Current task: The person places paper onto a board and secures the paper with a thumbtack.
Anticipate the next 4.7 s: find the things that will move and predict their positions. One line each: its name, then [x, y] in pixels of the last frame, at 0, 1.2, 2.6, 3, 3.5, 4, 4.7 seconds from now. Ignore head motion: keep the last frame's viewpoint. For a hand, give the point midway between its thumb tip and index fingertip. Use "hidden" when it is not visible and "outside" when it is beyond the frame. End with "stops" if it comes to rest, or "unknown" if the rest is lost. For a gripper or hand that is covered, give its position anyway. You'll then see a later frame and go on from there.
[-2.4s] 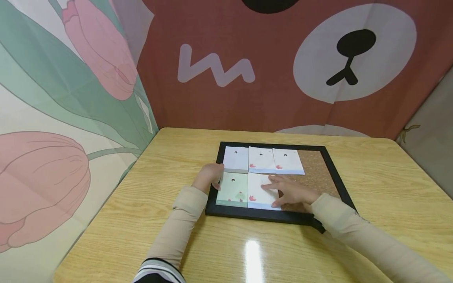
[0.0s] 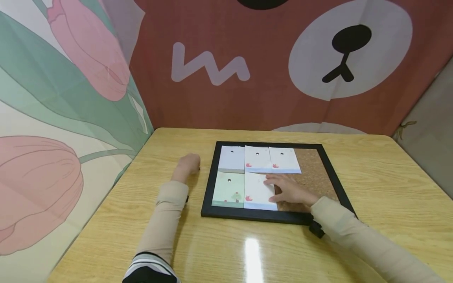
small thumbtack: hidden hidden hidden hidden [235, 169] [245, 174] [255, 177]
left hand: [197, 169] [205, 166] [225, 168] [231, 168] [237, 168] [246, 173] [255, 177]

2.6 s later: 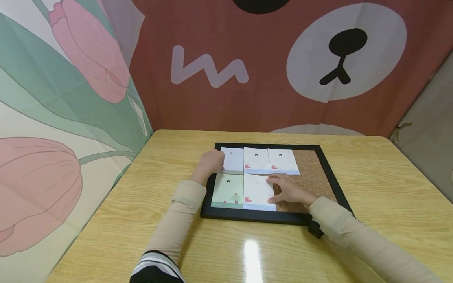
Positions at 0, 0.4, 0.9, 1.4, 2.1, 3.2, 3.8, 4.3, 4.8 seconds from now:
small thumbtack: hidden hidden [234, 170] [244, 175] [254, 178] [260, 179] [259, 180] hidden hidden
left hand: [224, 169] [230, 169] [236, 169] [245, 174] [254, 178] [259, 180] stops

